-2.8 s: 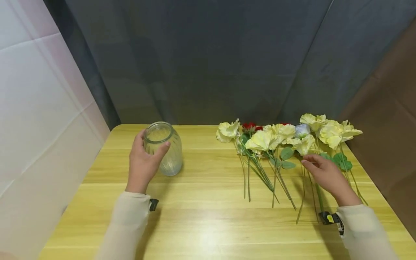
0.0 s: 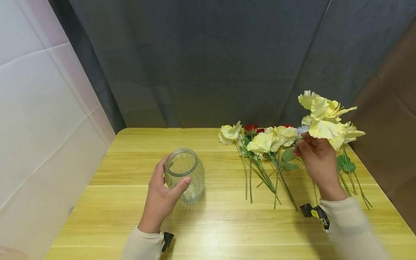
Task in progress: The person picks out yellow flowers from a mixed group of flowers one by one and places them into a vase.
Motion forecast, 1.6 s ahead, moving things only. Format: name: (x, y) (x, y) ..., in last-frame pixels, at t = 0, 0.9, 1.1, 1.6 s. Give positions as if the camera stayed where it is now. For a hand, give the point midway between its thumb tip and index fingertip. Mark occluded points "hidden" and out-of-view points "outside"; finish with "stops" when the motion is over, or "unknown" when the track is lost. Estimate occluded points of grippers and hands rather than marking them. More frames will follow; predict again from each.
clear glass vase: (185, 176) (188, 176) (192, 175) (203, 173)
yellow flower: (324, 119) (361, 131) (367, 132) (354, 124)
left hand: (173, 165) (176, 165) (180, 164) (192, 163)
right hand: (289, 139) (302, 137) (303, 135) (288, 127)

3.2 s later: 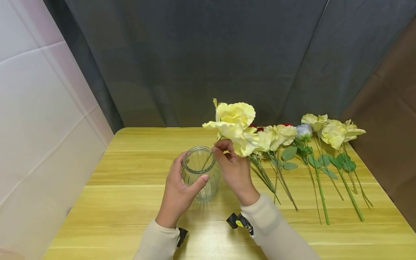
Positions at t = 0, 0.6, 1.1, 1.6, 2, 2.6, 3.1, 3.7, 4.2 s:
yellow flower: (232, 127) (221, 133) stops
yellow flower: (263, 141) (263, 141) (263, 141) (263, 141) (263, 141) (264, 140) (271, 132) (293, 121) (315, 123)
right hand: (205, 148) (230, 153) (284, 148) (273, 157) (261, 161) (264, 158) (263, 152) (269, 140) (271, 138)

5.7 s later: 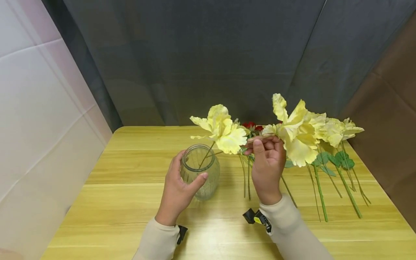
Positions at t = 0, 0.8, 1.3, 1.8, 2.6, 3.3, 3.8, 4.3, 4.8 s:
yellow flower: (296, 133) (247, 127) (232, 122) (217, 151) stops
yellow flower: (317, 120) (317, 120) (317, 120) (317, 120) (317, 120) (317, 120) (315, 117) (319, 107) (325, 95)
right hand: (248, 139) (209, 148) (202, 145) (225, 156) (299, 145) (312, 151) (311, 148) (309, 142) (313, 133)

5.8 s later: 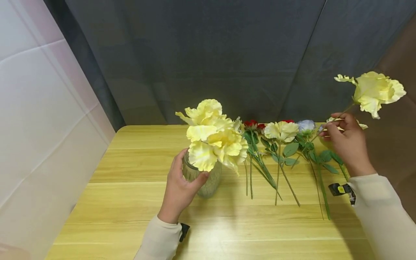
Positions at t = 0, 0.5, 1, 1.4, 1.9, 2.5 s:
yellow flower: (374, 92) (370, 94) (377, 114) (377, 115) (376, 117) hidden
right hand: (317, 119) (310, 123) (308, 125) (309, 126) (301, 127) unknown

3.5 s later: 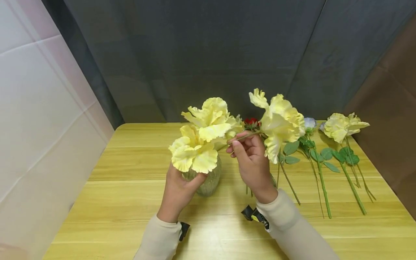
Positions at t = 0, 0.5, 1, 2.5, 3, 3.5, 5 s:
yellow flower: (280, 124) (250, 121) (228, 137) stops
yellow flower: (342, 127) (342, 127) (342, 127) (342, 127) (342, 122) (342, 115) hidden
right hand: (226, 139) (210, 146) (222, 151) (345, 152) unknown

